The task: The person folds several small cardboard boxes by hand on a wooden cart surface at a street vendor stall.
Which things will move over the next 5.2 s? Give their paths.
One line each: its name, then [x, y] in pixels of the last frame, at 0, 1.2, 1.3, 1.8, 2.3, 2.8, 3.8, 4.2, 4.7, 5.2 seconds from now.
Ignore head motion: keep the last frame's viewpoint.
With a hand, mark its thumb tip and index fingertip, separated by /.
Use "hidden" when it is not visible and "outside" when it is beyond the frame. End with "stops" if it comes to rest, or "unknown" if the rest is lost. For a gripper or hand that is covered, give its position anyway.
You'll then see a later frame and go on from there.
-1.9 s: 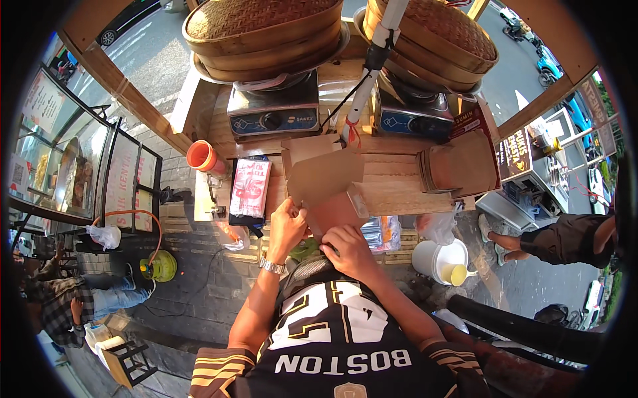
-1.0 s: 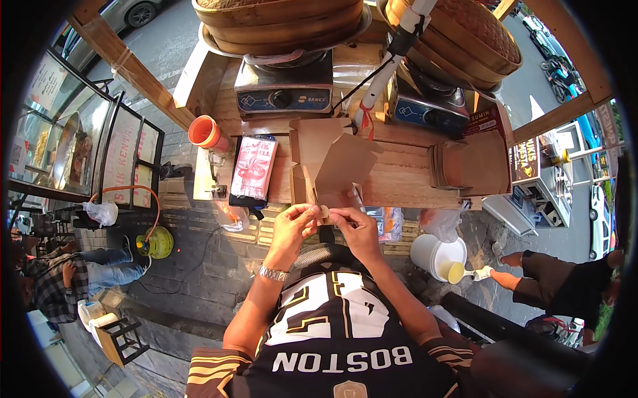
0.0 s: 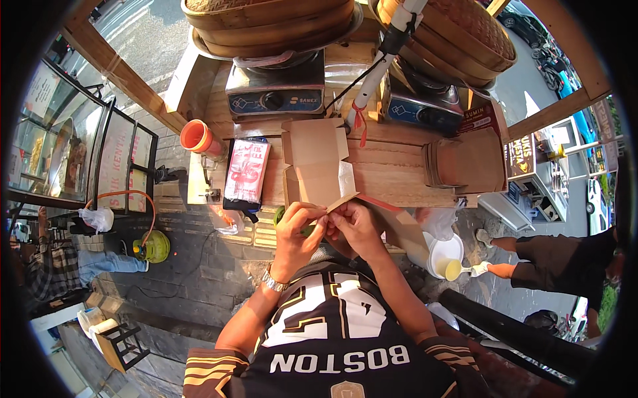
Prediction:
brown cardboard food box with red print: [379, 219] [472, 162] stops
brown cardboard food box with red print: [318, 164] [318, 164] [318, 164] [322, 171] [323, 168] [338, 171] [312, 197] [306, 199] [300, 193] [304, 200]
left hand: [323, 220]/[323, 211] [286, 204]/[290, 206] [284, 205]/[288, 207] [290, 212]/[285, 209] [315, 184]/[308, 190] [340, 189]/[341, 188] [333, 211]/[332, 195] [332, 207]/[333, 193] [332, 205]/[332, 194] [337, 215]/[340, 207]
right hand: [331, 214]/[328, 218] [434, 173]/[440, 166] [434, 173]/[439, 166] [347, 194]/[358, 197] [347, 194]/[352, 194] [355, 194]/[359, 198] [348, 204]/[355, 204] [348, 201]/[354, 202] [350, 205]/[353, 201] [355, 207]/[357, 205]

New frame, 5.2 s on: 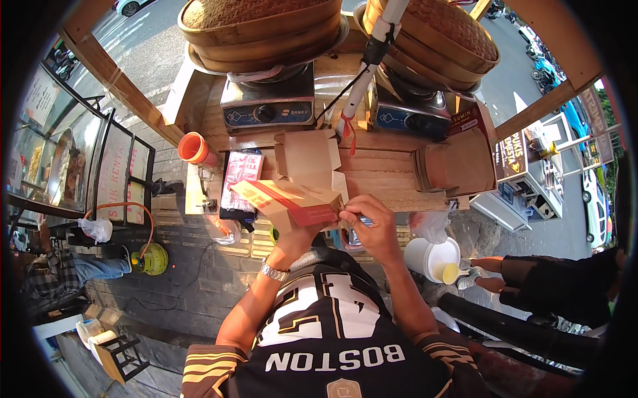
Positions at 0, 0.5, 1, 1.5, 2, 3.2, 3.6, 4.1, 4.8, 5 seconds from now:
brown cardboard food box with red print: [292, 202] [295, 201] [313, 188] [320, 180] [312, 177] [322, 183] [335, 188] [359, 190] [378, 214] [374, 199]
left hand: [328, 221]/[331, 213] [328, 226]/[332, 220] [338, 232]/[332, 226] [323, 221]/[323, 229] [326, 212]/[326, 220] [319, 206]/[316, 209] [302, 204]/[303, 203] [318, 212]/[318, 207] [322, 210]/[324, 210] [322, 208]/[324, 210]
right hand: [345, 212]/[347, 210] [338, 223]/[345, 218] [337, 201]/[344, 199] [336, 210]/[339, 216] [333, 213]/[338, 218] [349, 214]/[356, 211] [364, 207]/[371, 206] [340, 206]/[342, 201] [343, 225]/[343, 211] [343, 214]/[342, 208]

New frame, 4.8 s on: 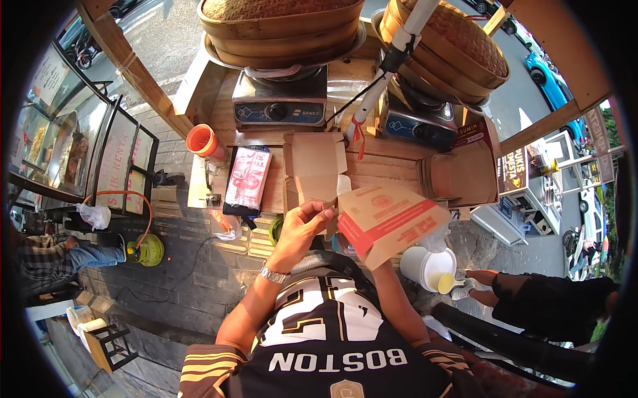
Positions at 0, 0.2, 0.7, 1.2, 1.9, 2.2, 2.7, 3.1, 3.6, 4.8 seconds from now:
brown cardboard food box with red print: [384, 219] [382, 204] [382, 215] [383, 220] [386, 225] [384, 230] [379, 221] [377, 223] [370, 218] [351, 214]
left hand: [329, 212]/[331, 212] [329, 210]/[330, 212] [333, 211]/[329, 212] [333, 211]/[330, 209] [338, 221]/[337, 218] [329, 222]/[329, 222] [330, 223]/[331, 218] [328, 217]/[330, 213] [332, 228]/[328, 214] [302, 217]/[309, 208]
right hand: [348, 228]/[349, 214] [349, 217]/[348, 211] [349, 224]/[350, 217] [348, 232]/[354, 212] [377, 228]/[360, 211] [352, 235]/[349, 217] [343, 236]/[347, 218] [340, 231]/[341, 216] [342, 221]/[343, 214] [325, 221]/[319, 203]

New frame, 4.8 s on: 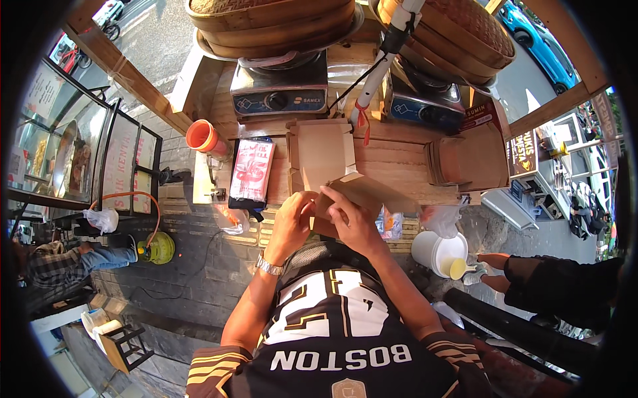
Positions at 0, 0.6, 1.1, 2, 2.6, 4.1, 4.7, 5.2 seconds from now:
brown cardboard food box with red print: [359, 202] [362, 211] [362, 212] [348, 175] [355, 191] [350, 172] [346, 171] [352, 177]
right hand: [332, 210]/[326, 192] [326, 201]/[328, 196] [326, 205]/[327, 198] [328, 201]/[327, 195] [326, 199]/[325, 204] [329, 216]/[330, 209] [330, 214]/[330, 209] [328, 217]/[324, 210]

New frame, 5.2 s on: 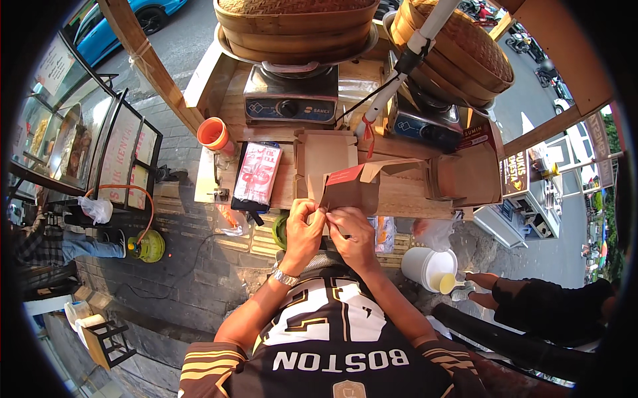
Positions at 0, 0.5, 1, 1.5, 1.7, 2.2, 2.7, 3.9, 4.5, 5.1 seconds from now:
brown cardboard food box with red print: [357, 186] [360, 192] [358, 192] [346, 204] [351, 206] [355, 205] [355, 208] [381, 209] [390, 219] [401, 229]
left hand: [322, 209]/[321, 212] [325, 213]/[322, 212] [326, 211]/[323, 207] [336, 239]/[339, 229] [339, 241]/[342, 235] [342, 246]/[346, 239] [340, 238]/[335, 223] [335, 231]/[331, 234] [351, 243]/[345, 234] [349, 232]/[349, 227]
right hand: [332, 223]/[330, 215] [343, 216]/[347, 206] [343, 219]/[345, 220] [348, 235]/[350, 233] [348, 242]/[351, 239] [349, 246]/[354, 240] [352, 240]/[353, 242] [347, 237]/[346, 234] [353, 235]/[352, 236] [351, 233]/[351, 232]

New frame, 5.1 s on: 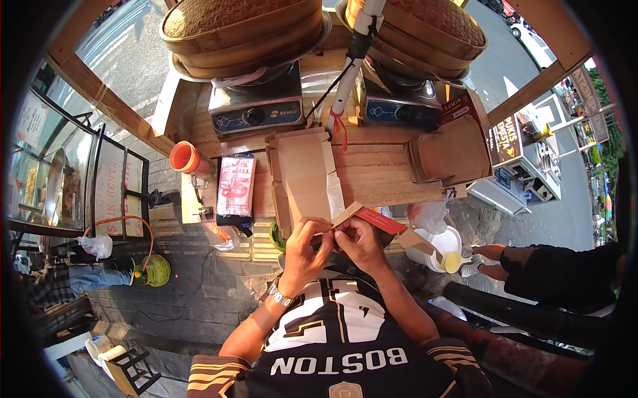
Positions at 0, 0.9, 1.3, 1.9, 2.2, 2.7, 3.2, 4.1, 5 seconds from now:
brown cardboard food box with red print: [377, 226] [361, 199] [436, 167] [455, 153] stops
brown cardboard food box with red print: [305, 178] [305, 178] [305, 178] [305, 178] [305, 178] [306, 184] [308, 185] [310, 171] [280, 201]
left hand: [329, 233]/[328, 228] [310, 215]/[305, 216] [320, 197]/[315, 189] [281, 216]/[281, 218] [282, 217]/[282, 220] [281, 223]/[274, 222] [283, 224]/[274, 220] [326, 182]/[317, 187] [319, 214]/[318, 202]
right hand: [334, 232]/[334, 231] [341, 248]/[333, 234] [396, 206]/[396, 187] [417, 167]/[423, 156] [410, 163]/[422, 149] [345, 203]/[357, 201] [343, 198]/[347, 202] [334, 209]/[339, 208] [328, 204]/[338, 211]

